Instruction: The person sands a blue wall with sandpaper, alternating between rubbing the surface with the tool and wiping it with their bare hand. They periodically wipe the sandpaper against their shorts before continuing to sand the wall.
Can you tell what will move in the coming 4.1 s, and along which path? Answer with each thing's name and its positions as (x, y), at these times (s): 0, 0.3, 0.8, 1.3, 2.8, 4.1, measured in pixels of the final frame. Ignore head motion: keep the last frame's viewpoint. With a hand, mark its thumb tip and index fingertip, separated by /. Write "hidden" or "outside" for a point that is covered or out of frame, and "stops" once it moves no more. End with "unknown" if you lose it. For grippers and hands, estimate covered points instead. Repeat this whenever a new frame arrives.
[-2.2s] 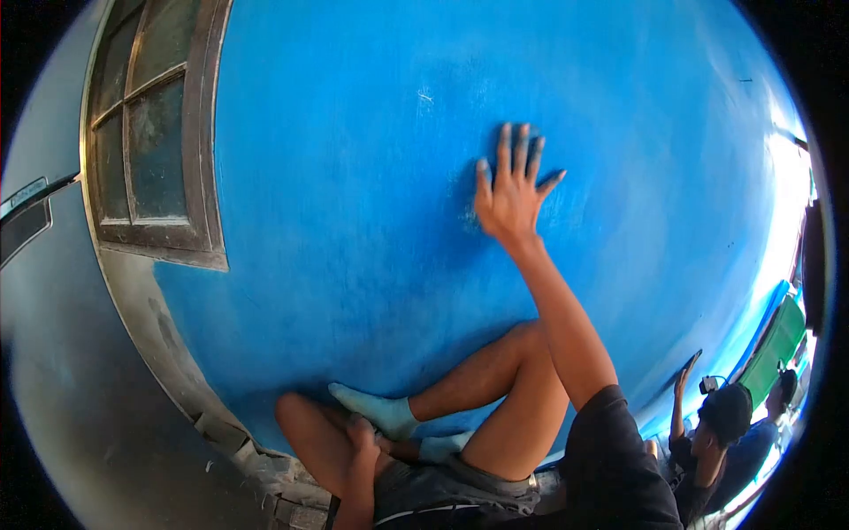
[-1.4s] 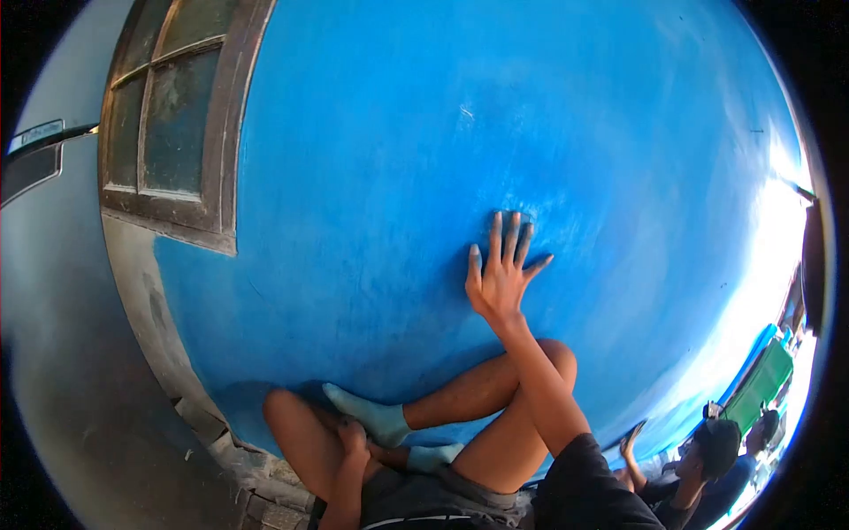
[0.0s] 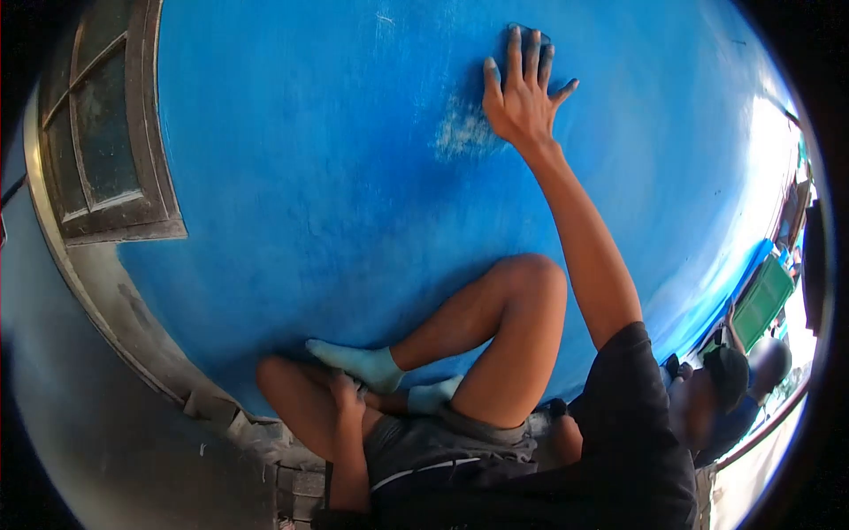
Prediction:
small dark sandpaper piece: (531, 49) (512, 109) (503, 118) (499, 120) (502, 82) (459, 147)
right hand: (490, 68)/(518, 33) (473, 127)/(501, 85) (465, 134)/(488, 91) (464, 141)/(485, 99) (461, 104)/(491, 65) (425, 164)/(440, 119)

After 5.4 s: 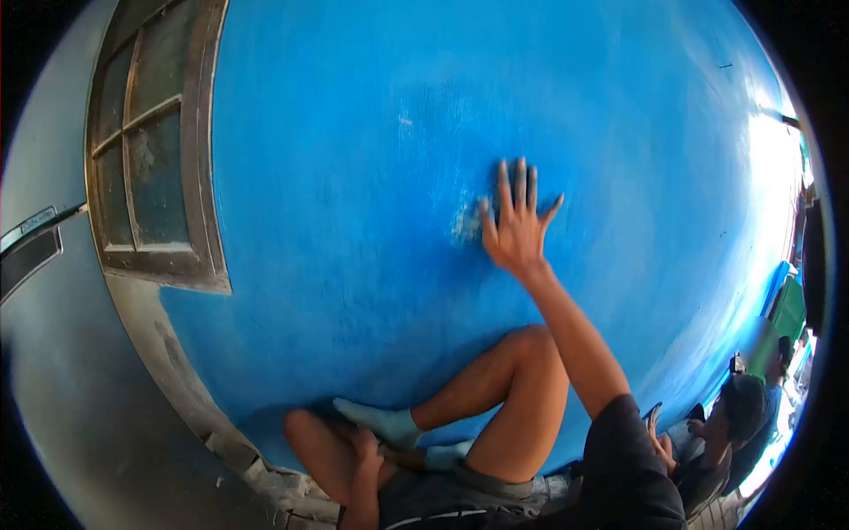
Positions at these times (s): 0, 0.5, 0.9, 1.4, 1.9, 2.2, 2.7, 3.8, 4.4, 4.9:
small dark sandpaper piece: (519, 183) (494, 189) (474, 193) (499, 186) (611, 192) (585, 281) (594, 248) (564, 220) (500, 233) (478, 188)
left hand: (359, 418)/(364, 422) (361, 418)/(365, 420) (362, 421)/(364, 426) (367, 421)/(365, 428) (360, 422)/(358, 427) (362, 417)/(359, 418) (364, 425)/(360, 425) (361, 433)/(354, 431) (382, 417)/(370, 417) (380, 416)/(363, 423)

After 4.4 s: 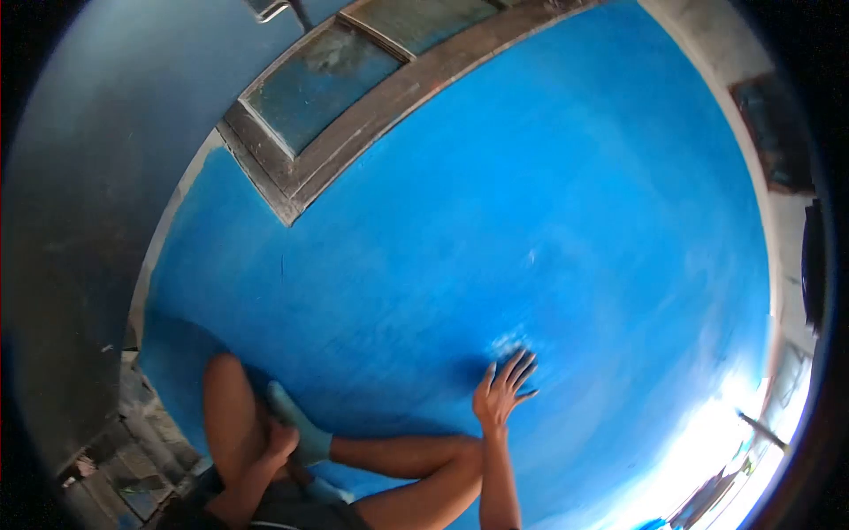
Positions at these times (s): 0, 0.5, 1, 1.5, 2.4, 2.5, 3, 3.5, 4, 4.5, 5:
small dark sandpaper piece: (519, 366) (532, 331) (551, 319) (548, 337) (549, 380) (572, 364) (555, 384) (554, 379) (540, 369) (549, 326) (561, 343)
right hand: (496, 362)/(528, 347) (509, 329)/(537, 314) (525, 320)/(551, 306) (524, 336)/(547, 321) (531, 379)/(553, 363) (552, 364)/(574, 350) (535, 380)/(559, 368) (535, 372)/(559, 362) (523, 361)/(548, 350) (528, 324)/(554, 311) unknown

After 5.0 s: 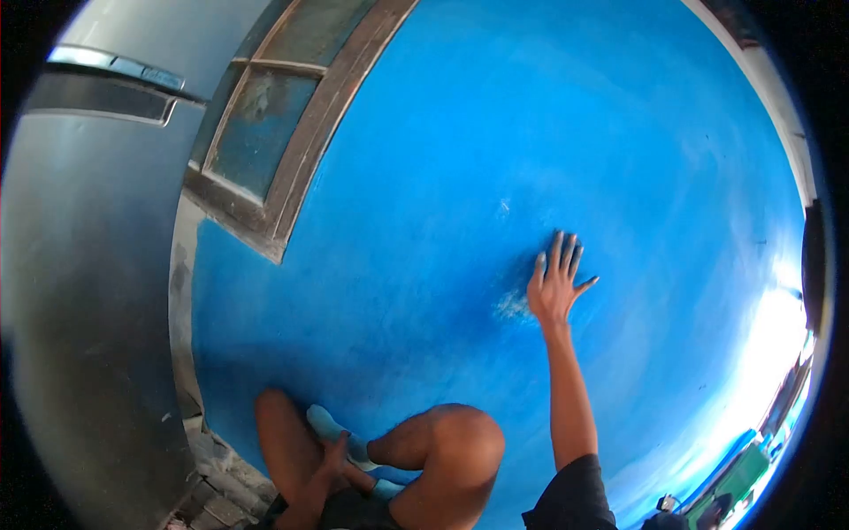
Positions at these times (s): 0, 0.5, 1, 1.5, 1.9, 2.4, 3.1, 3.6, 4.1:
small dark sandpaper piece: (570, 285) (588, 298) (604, 310) (575, 342) (584, 322) (593, 254) (541, 268) (528, 279) (484, 317)
left hand: (348, 434)/(332, 443) (335, 434)/(329, 434) (338, 439)/(331, 430) (334, 434)/(330, 429) (335, 431)/(334, 428) (327, 431)/(335, 433) (343, 432)/(341, 439) stops

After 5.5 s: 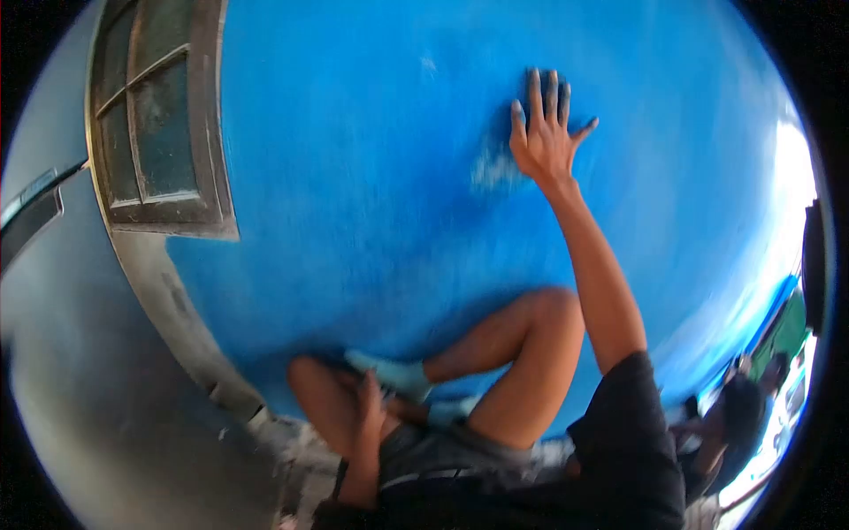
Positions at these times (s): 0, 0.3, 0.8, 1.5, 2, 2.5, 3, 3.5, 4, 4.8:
small dark sandpaper piece: (549, 97) (545, 164) (574, 243) (505, 199) (428, 177) (487, 146) (560, 127) (618, 210) (513, 178) (618, 188)
left hand: (368, 369)/(373, 369) (367, 367)/(368, 366) (370, 374)/(373, 366) (388, 391)/(372, 370) (389, 383)/(369, 365) (366, 376)/(372, 368) (388, 399)/(361, 371) (372, 387)/(370, 366) (393, 396)/(372, 372) (363, 373)/(371, 370)
right hand: (517, 114)/(537, 82) (514, 167)/(540, 133) (545, 243)/(569, 215) (475, 211)/(491, 172) (423, 198)/(417, 156) (477, 179)/(472, 137) (532, 152)/(548, 116) (590, 198)/(619, 188) (486, 205)/(508, 165) (597, 164)/(630, 172)

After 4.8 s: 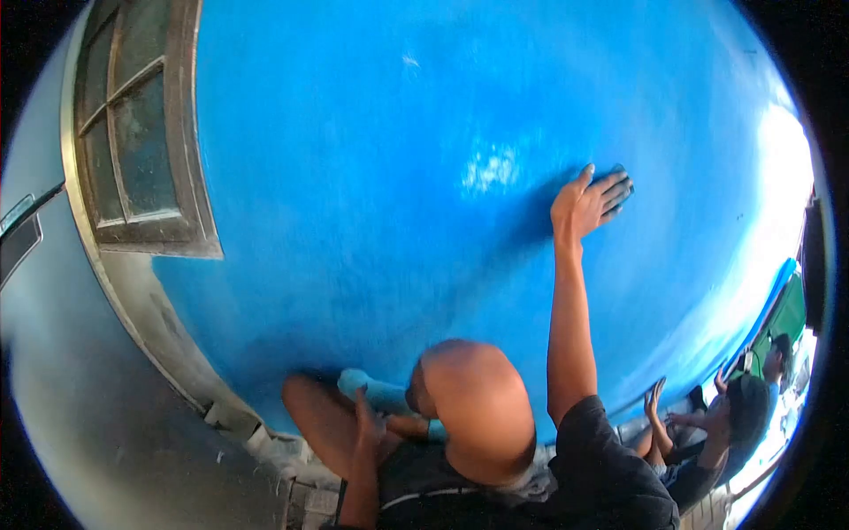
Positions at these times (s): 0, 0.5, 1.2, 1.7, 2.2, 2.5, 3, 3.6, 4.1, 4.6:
small dark sandpaper piece: (614, 187) (392, 263) (564, 59) (371, 239) (609, 154) (484, 42) (482, 129) (599, 106) (574, 101) (631, 224)
left hand: (358, 389)/(366, 385) (358, 391)/(365, 380) (355, 384)/(364, 385) (384, 403)/(366, 386) (374, 393)/(366, 381) (364, 392)/(366, 385) (361, 396)/(365, 384) (387, 409)/(365, 382) (378, 401)/(367, 384) (352, 406)/(371, 386)
right hand: (591, 162)/(625, 169) (395, 289)/(377, 249) (527, 68)/(533, 42) (371, 273)/(351, 229) (567, 137)/(599, 119) (439, 64)/(475, 29) (458, 171)/(470, 120) (556, 104)/(595, 93) (546, 119)/(565, 84) (612, 201)/(638, 206)

